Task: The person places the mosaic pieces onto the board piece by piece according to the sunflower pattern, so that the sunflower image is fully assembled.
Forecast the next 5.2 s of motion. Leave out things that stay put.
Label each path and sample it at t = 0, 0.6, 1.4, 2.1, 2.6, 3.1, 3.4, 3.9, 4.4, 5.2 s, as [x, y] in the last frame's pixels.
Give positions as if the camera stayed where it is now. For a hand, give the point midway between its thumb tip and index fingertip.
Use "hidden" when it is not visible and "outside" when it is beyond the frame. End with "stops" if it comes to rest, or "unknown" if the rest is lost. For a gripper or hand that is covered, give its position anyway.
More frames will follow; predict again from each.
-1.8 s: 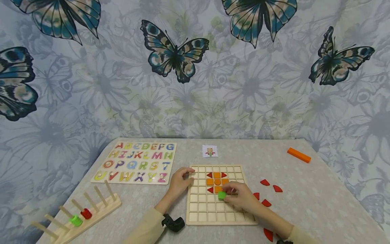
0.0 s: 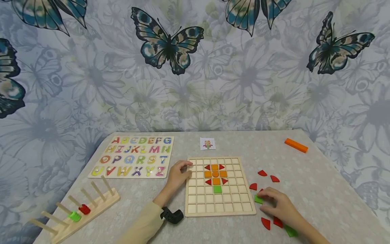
green square mosaic tile: [259, 199] [254, 196] [218, 198] stops
green square mosaic tile: [291, 231] [291, 231] [291, 231] [291, 231] [291, 230] [283, 220] [253, 206] [221, 207] stops
right hand: [251, 201] [245, 196] [211, 198] [262, 207] [280, 223] [271, 216] [244, 205] [211, 207] [216, 200] [245, 181]

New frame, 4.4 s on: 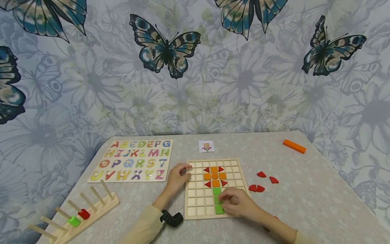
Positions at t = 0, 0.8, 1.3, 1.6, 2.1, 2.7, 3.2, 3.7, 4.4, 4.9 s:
red quarter-circle mosaic tile: [253, 188] [252, 184] [229, 191] [226, 191] stops
red quarter-circle mosaic tile: [261, 188] [261, 188] [261, 188] [261, 188] [261, 188] [256, 187] [255, 188] [231, 194] [226, 199] [227, 199]
right hand: [215, 201] [244, 183] [222, 188] [218, 190] [246, 184] [246, 186] [245, 187] [222, 194] [219, 194] [254, 171]

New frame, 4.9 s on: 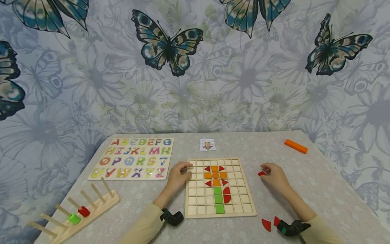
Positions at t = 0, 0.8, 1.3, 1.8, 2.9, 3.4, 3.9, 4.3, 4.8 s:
red quarter-circle mosaic tile: [262, 174] [251, 177] [251, 175] [234, 190] stops
red quarter-circle mosaic tile: [276, 180] [276, 180] [276, 180] [276, 180] [276, 180] [238, 182] [203, 191] stops
right hand: [255, 171] [248, 174] [242, 175] [227, 189] [267, 179] [231, 181] [196, 189] [194, 190] [203, 187]

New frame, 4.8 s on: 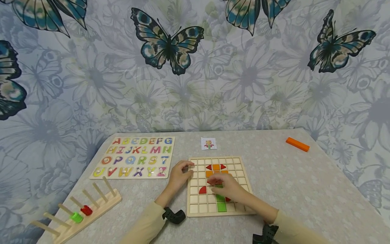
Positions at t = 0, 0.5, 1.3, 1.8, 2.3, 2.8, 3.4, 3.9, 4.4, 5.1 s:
red quarter-circle mosaic tile: [269, 223] [269, 223] [267, 218] [236, 194] [212, 189] stops
red quarter-circle mosaic tile: [280, 221] [280, 221] [280, 221] [280, 221] [280, 221] [280, 221] [280, 221] [270, 205] [264, 185] [257, 189]
right hand: [205, 186] [246, 200] [259, 214] [227, 194] [201, 188] [208, 187] [261, 210] [258, 205] [252, 186] [252, 188]

